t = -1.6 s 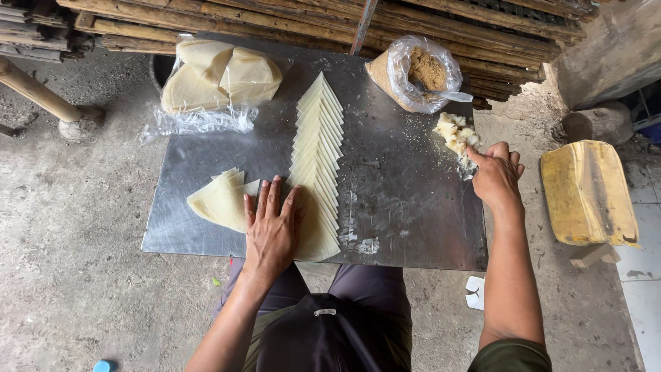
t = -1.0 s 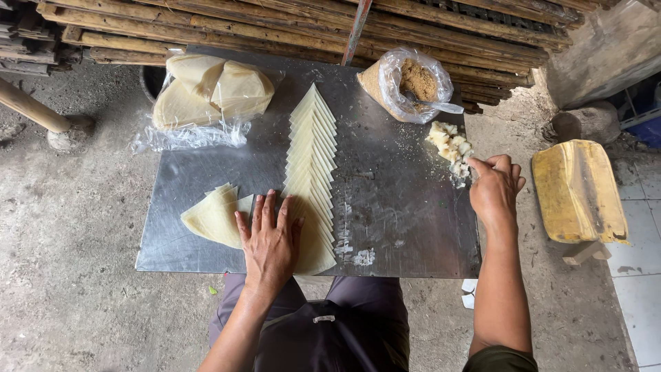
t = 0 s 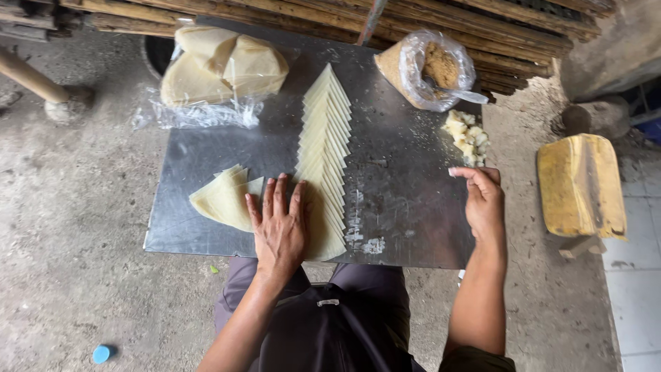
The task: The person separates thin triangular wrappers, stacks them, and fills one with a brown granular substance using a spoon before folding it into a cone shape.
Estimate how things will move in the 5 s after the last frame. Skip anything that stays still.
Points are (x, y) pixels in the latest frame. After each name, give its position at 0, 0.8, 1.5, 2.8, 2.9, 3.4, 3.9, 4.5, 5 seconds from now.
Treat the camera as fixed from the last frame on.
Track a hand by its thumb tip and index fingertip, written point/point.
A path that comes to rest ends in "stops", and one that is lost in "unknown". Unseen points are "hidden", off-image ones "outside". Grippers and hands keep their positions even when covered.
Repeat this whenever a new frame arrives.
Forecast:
left hand: (301, 207)/(298, 181) (298, 206)/(295, 181) (298, 207)/(294, 181) (294, 211)/(289, 180) (294, 210)/(290, 180) (290, 210)/(290, 180) (291, 210)/(289, 180) (287, 211)/(286, 187) (288, 180)/(291, 155)
right hand: (469, 179)/(454, 173) (480, 185)/(461, 159) (482, 174)/(473, 141) (336, 225)/(311, 212) (338, 224)/(313, 212) (344, 201)/(318, 188) (339, 217)/(312, 209) (334, 181)/(305, 167) (334, 182)/(312, 169)

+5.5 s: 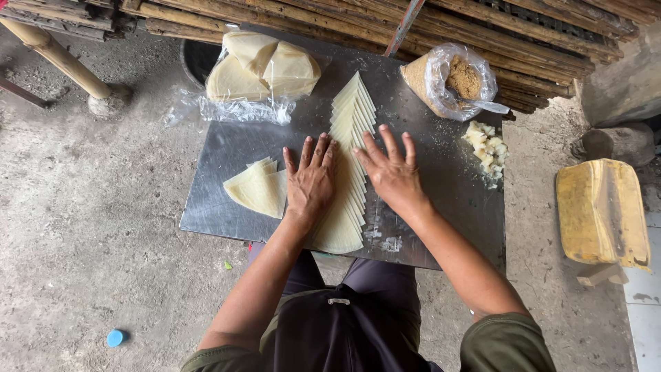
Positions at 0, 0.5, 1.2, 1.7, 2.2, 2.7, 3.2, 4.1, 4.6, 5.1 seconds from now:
left hand: (328, 166)/(330, 141) (340, 174)/(333, 138) (336, 168)/(335, 138) (330, 165)/(337, 140) (331, 163)/(340, 139) (333, 164)/(341, 139) (330, 166)/(342, 139) (333, 165)/(339, 139) (333, 165)/(340, 140) (330, 169)/(340, 141)
right hand: (380, 166)/(356, 151) (347, 182)/(349, 152) (353, 189)/(351, 159) (354, 162)/(354, 132) (488, 172)/(480, 144) (517, 170)/(500, 148) (521, 181)/(501, 171) (375, 156)/(355, 142) (396, 133)/(365, 120) (391, 139)/(350, 141)

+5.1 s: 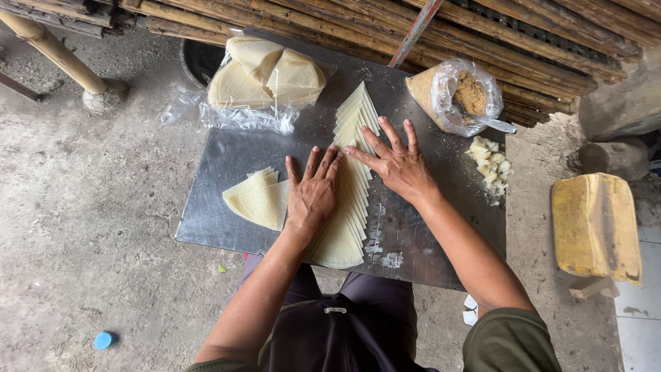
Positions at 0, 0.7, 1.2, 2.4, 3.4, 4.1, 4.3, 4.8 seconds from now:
left hand: (327, 179)/(337, 151) (328, 180)/(339, 151) (330, 180)/(340, 151) (345, 165)/(344, 143) (340, 134)/(348, 113) stops
right hand: (389, 150)/(348, 151) (396, 114)/(356, 115) (396, 101)/(361, 99) (400, 99)/(368, 87) (393, 98)/(360, 82) (396, 105)/(385, 105) (400, 100)/(369, 86) (385, 89)/(386, 87)

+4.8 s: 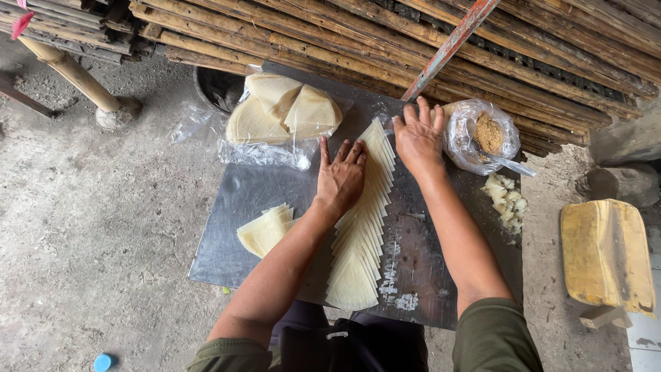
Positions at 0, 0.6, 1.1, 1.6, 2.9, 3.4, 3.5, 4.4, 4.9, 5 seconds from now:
stack of triangular wrappers: (265, 230) (265, 230) (265, 230) (265, 230) (273, 231) (274, 235) (273, 237) (391, 282) (435, 176) (402, 180)
left hand: (353, 168)/(362, 145) (354, 142)/(358, 133) (318, 151)/(321, 139) (268, 137)/(272, 122) (262, 227)/(254, 217) (273, 240)/(254, 221) (271, 242)/(252, 224) (384, 289)/(379, 263) (389, 177)/(407, 189) (388, 163)/(407, 179)
right hand: (398, 125)/(399, 122) (421, 219)/(410, 198) (441, 275)/(436, 253) (366, 309)/(364, 289) (354, 319)/(351, 303) (358, 314)/(354, 297) (359, 312)/(359, 294) (406, 284)/(426, 247) (440, 185)/(471, 171) (411, 193)/(432, 174)

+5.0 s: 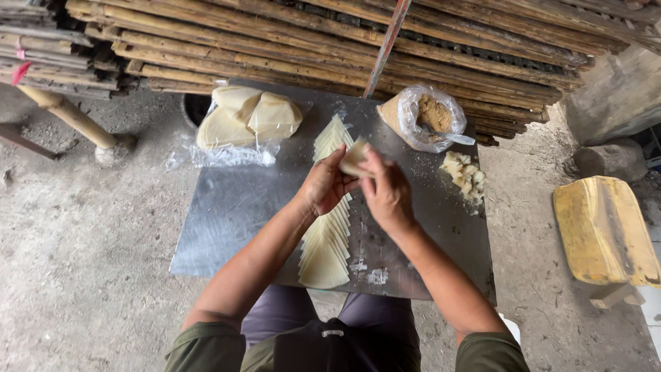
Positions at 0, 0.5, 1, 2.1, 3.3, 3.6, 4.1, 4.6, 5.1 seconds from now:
stack of triangular wrappers: (355, 159) (352, 151) (360, 152) (360, 161) (324, 139) (333, 144) (350, 153) (353, 154) (346, 154)
thin triangular wrapper: hidden hidden hidden (369, 161) (367, 144) (372, 146) (375, 140) stops
thin triangular wrapper: hidden hidden hidden hidden hidden hidden hidden (358, 141) (384, 145)
left hand: (340, 145)/(361, 158) (330, 145)/(352, 148) (347, 166)/(357, 156) (350, 167)/(362, 159) (316, 138)/(318, 134) (325, 143)/(327, 138) (331, 152)/(347, 148) (344, 159)/(355, 153) (338, 158)/(343, 147)
right hand: (361, 167)/(370, 143) (353, 174)/(370, 138) (361, 174)/(384, 138) (371, 168)/(387, 147) (371, 157)/(375, 129) (372, 165)/(382, 131) (357, 173)/(375, 152) (368, 168)/(384, 145) (405, 150)/(421, 136)

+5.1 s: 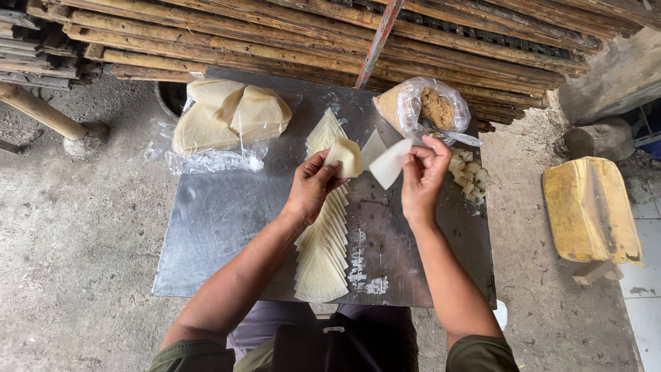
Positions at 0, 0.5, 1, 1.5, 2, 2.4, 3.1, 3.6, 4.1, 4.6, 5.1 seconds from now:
stack of triangular wrappers: (344, 158) (332, 148) (331, 149) (327, 145) (342, 151) (357, 163) (345, 166) (328, 154) (328, 153) (339, 156) (360, 164)
thin triangular wrapper: (389, 163) (375, 149) (374, 152) (375, 153) (375, 149) (375, 149) (375, 149) hidden hidden hidden hidden
left hand: (334, 163)/(340, 150) (322, 155)/(326, 143) (321, 154)/(326, 141) (317, 151)/(322, 141) (320, 151)/(335, 149) (336, 163)/(346, 158) (335, 162)/(338, 158) (317, 151)/(320, 149) (315, 150)/(318, 147) (317, 153)/(328, 147) (342, 167)/(356, 158)
right hand: (407, 155)/(426, 140) (374, 165)/(362, 147) (368, 177)/(355, 157) (367, 178)/(356, 157) (376, 172)/(383, 161) (358, 184)/(379, 160) (402, 159)/(417, 143) (379, 168)/(367, 152) (371, 189)/(355, 174) (380, 169)/(380, 160) (362, 181)/(382, 160)

